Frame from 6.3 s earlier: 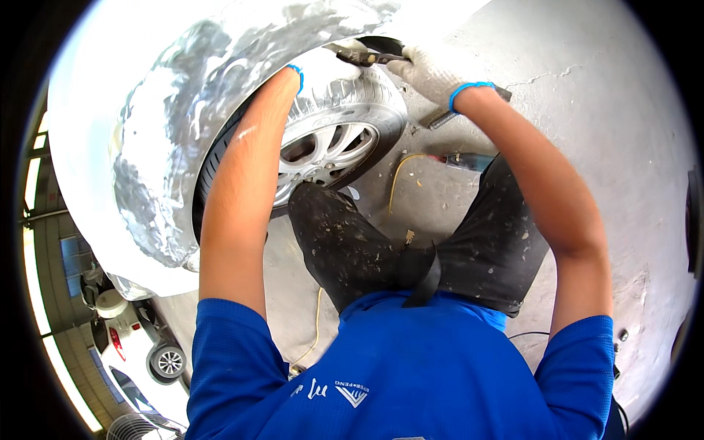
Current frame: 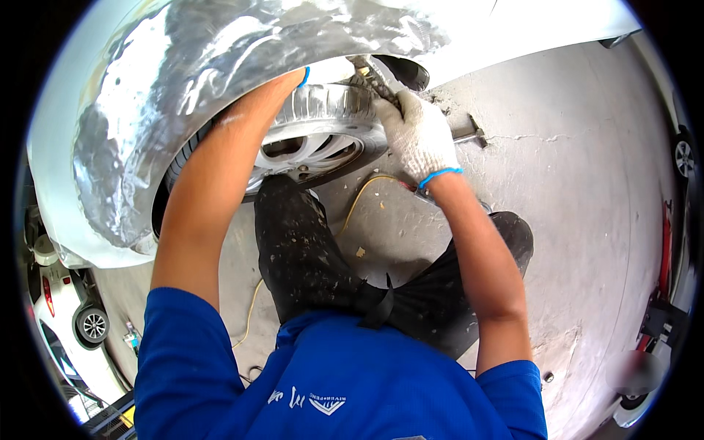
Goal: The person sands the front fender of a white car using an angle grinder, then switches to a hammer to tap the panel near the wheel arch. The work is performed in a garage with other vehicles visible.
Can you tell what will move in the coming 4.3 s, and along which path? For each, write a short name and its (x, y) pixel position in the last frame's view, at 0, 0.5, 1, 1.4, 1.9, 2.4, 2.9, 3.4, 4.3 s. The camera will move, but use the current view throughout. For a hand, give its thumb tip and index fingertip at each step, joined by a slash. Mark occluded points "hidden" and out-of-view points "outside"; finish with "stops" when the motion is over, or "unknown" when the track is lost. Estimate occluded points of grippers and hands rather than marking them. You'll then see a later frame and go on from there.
body hammer with worn dark handle: (383, 90) (382, 97) (379, 95) (376, 95) (379, 98) (376, 101) (375, 101) (384, 100) (379, 109)
right hand: (380, 103)/(393, 110) (383, 117)/(395, 126) (386, 122)/(393, 124) (379, 117)/(385, 124) (382, 125)/(384, 138) (370, 124)/(381, 136) (374, 127)/(387, 144) (386, 122)/(393, 132) (375, 128)/(384, 120)

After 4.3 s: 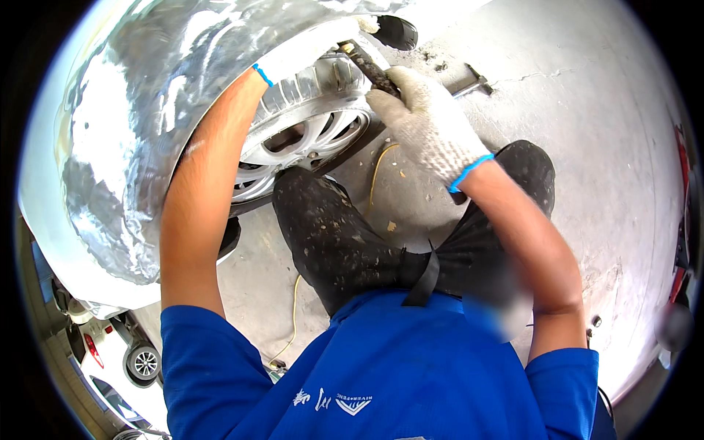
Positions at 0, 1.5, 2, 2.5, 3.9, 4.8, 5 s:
body hammer with worn dark handle: (372, 71) (368, 70) (369, 65) (365, 64) (385, 50) (390, 50) (391, 45)
left hand: (357, 36)/(372, 30) (356, 29)/(355, 48) (351, 28)/(356, 30) (346, 33)/(349, 31) (374, 30)/(376, 49) (385, 25)/(379, 45) (387, 29)/(377, 47)
right hand: (373, 92)/(381, 83) (371, 88)/(384, 92) (368, 80)/(384, 87) (369, 78)/(381, 78) (386, 58)/(411, 70) (395, 60)/(418, 73) (396, 54)/(415, 63)

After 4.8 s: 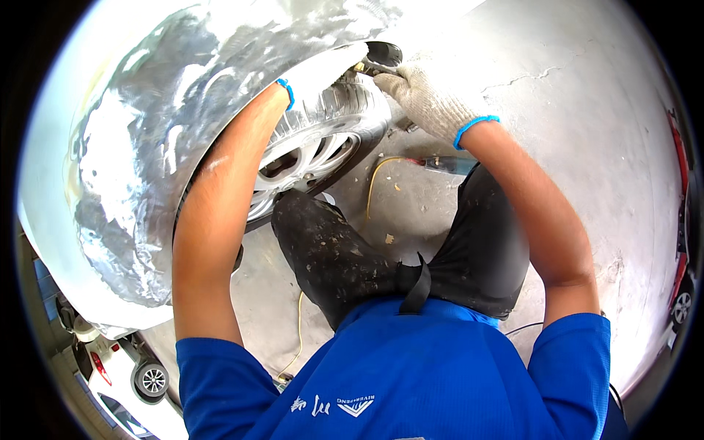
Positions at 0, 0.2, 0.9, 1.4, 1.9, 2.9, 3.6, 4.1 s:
body hammer with worn dark handle: (375, 69) (376, 64) (377, 65) (375, 67) (371, 67) (362, 72) (363, 75) (384, 83)
left hand: (369, 45)/(365, 65) (372, 48)/(364, 65) (368, 45)/(358, 62) (365, 50)/(359, 63) (360, 50)/(357, 58) (357, 50)/(360, 64) (348, 51)/(353, 65) (379, 59)/(374, 70)
right hand: (381, 80)/(404, 89) (381, 74)/(401, 80) (382, 74)/(401, 84) (377, 78)/(395, 85) (378, 79)/(401, 89) (366, 82)/(384, 90) (366, 89)/(383, 100) (395, 97)/(399, 93)

